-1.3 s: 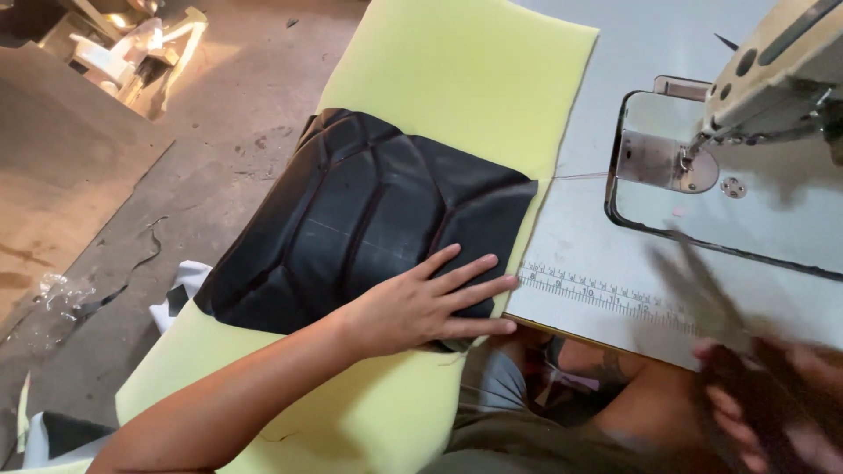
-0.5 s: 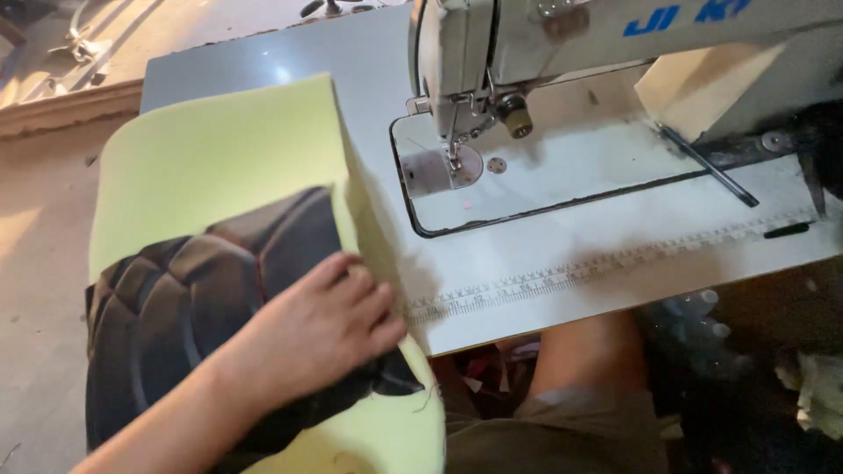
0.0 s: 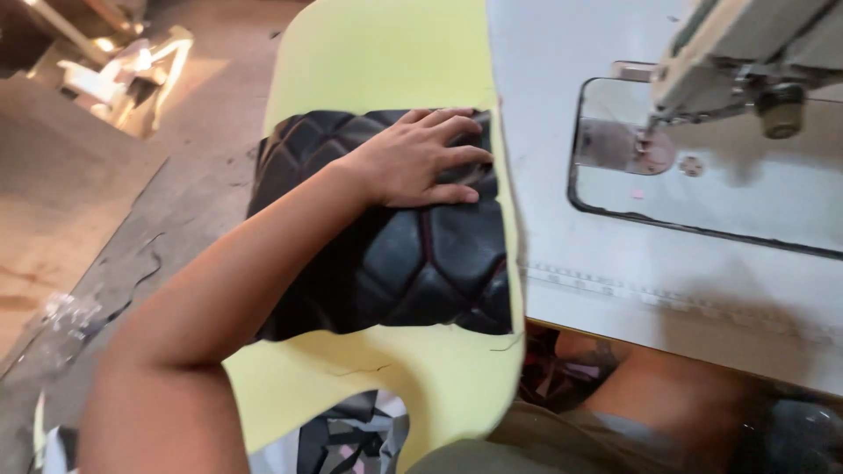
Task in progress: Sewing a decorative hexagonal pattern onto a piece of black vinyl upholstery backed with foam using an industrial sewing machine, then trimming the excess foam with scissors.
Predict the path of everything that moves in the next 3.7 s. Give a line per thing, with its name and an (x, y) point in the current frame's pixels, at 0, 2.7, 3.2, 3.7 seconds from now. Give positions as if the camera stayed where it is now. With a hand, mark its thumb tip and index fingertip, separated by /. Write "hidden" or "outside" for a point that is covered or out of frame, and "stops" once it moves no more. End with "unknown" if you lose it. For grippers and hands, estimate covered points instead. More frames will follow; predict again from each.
black quilted vinyl panel with yellow foam backing: (375, 230) (741, 372) (720, 411) (731, 396)
left hand: (479, 201)/(485, 158) (599, 280)/(640, 204) (625, 329)/(633, 212) (625, 325)/(651, 232)

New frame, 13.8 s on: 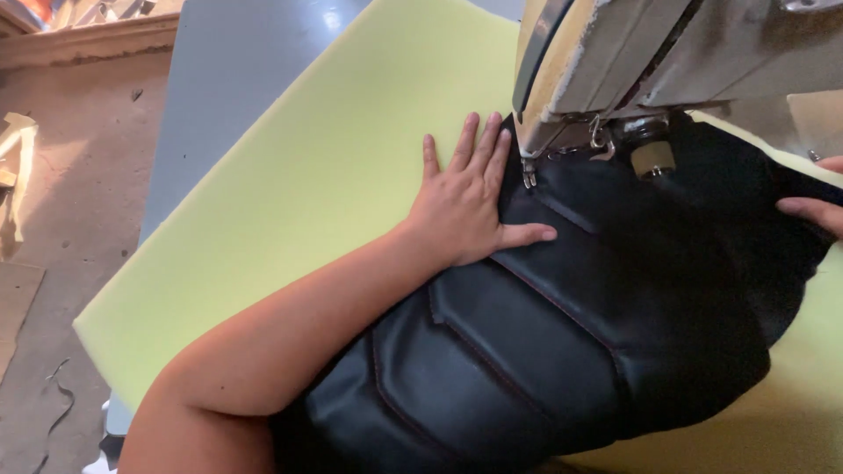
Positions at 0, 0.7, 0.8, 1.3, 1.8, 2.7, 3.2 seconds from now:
black quilted vinyl panel with yellow foam backing: (527, 309) (511, 313) (491, 303) (439, 261) (430, 274) (434, 251) (432, 202)
left hand: (555, 234)/(508, 128) (491, 257)/(469, 180) (428, 354)/(391, 270) (327, 273)/(332, 196) outside/(575, 409) (532, 457)/(552, 364) (507, 374)/(531, 296)
right hand: (779, 204)/(806, 170) (783, 213)/(803, 182) (782, 221)/(795, 214) (733, 365)/(781, 383) (744, 367)/(807, 384) (740, 323)/(813, 345) (716, 269)/(783, 290)

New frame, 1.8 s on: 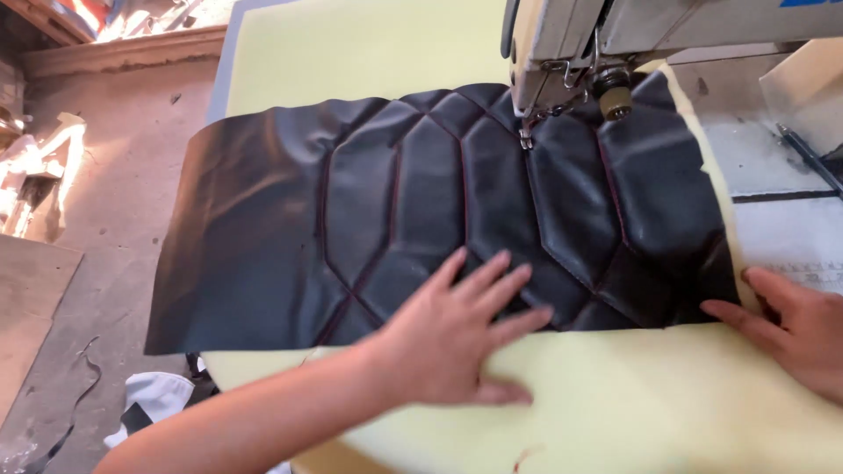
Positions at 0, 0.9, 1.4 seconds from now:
black quilted vinyl panel with yellow foam backing: (435, 217) (439, 200) (439, 158)
left hand: (529, 404)/(551, 312) (514, 355)/(535, 283) (496, 291)/(520, 231)
right hand: (713, 306)/(768, 319) (709, 267)/(771, 281) (688, 218)/(745, 234)

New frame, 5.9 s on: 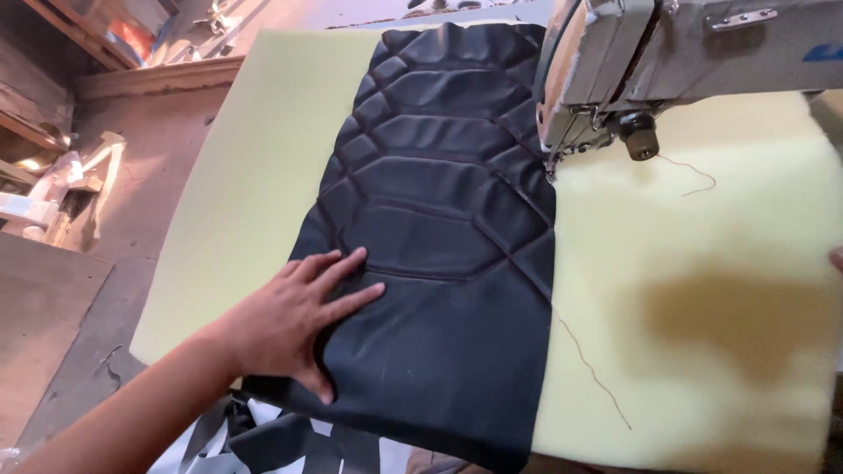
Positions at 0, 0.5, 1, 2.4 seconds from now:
black quilted vinyl panel with yellow foam backing: (428, 224) (480, 272) (509, 266) (531, 293)
left hand: (338, 398)/(384, 281) (521, 453)/(511, 457) (556, 414)/(567, 418) (521, 323)/(534, 223)

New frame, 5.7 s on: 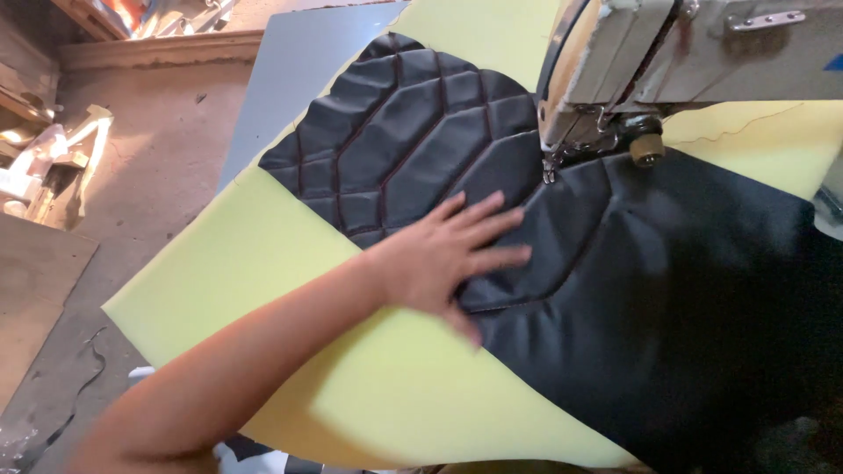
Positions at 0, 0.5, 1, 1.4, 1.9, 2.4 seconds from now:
black quilted vinyl panel with yellow foam backing: (540, 244) (548, 245) (560, 246) (568, 251) (565, 240) (562, 193)
left hand: (470, 354)/(532, 254) (512, 386)/(511, 400) (561, 344)/(565, 281) (557, 342)/(569, 283) (560, 336)/(556, 266) (541, 278)/(543, 213)

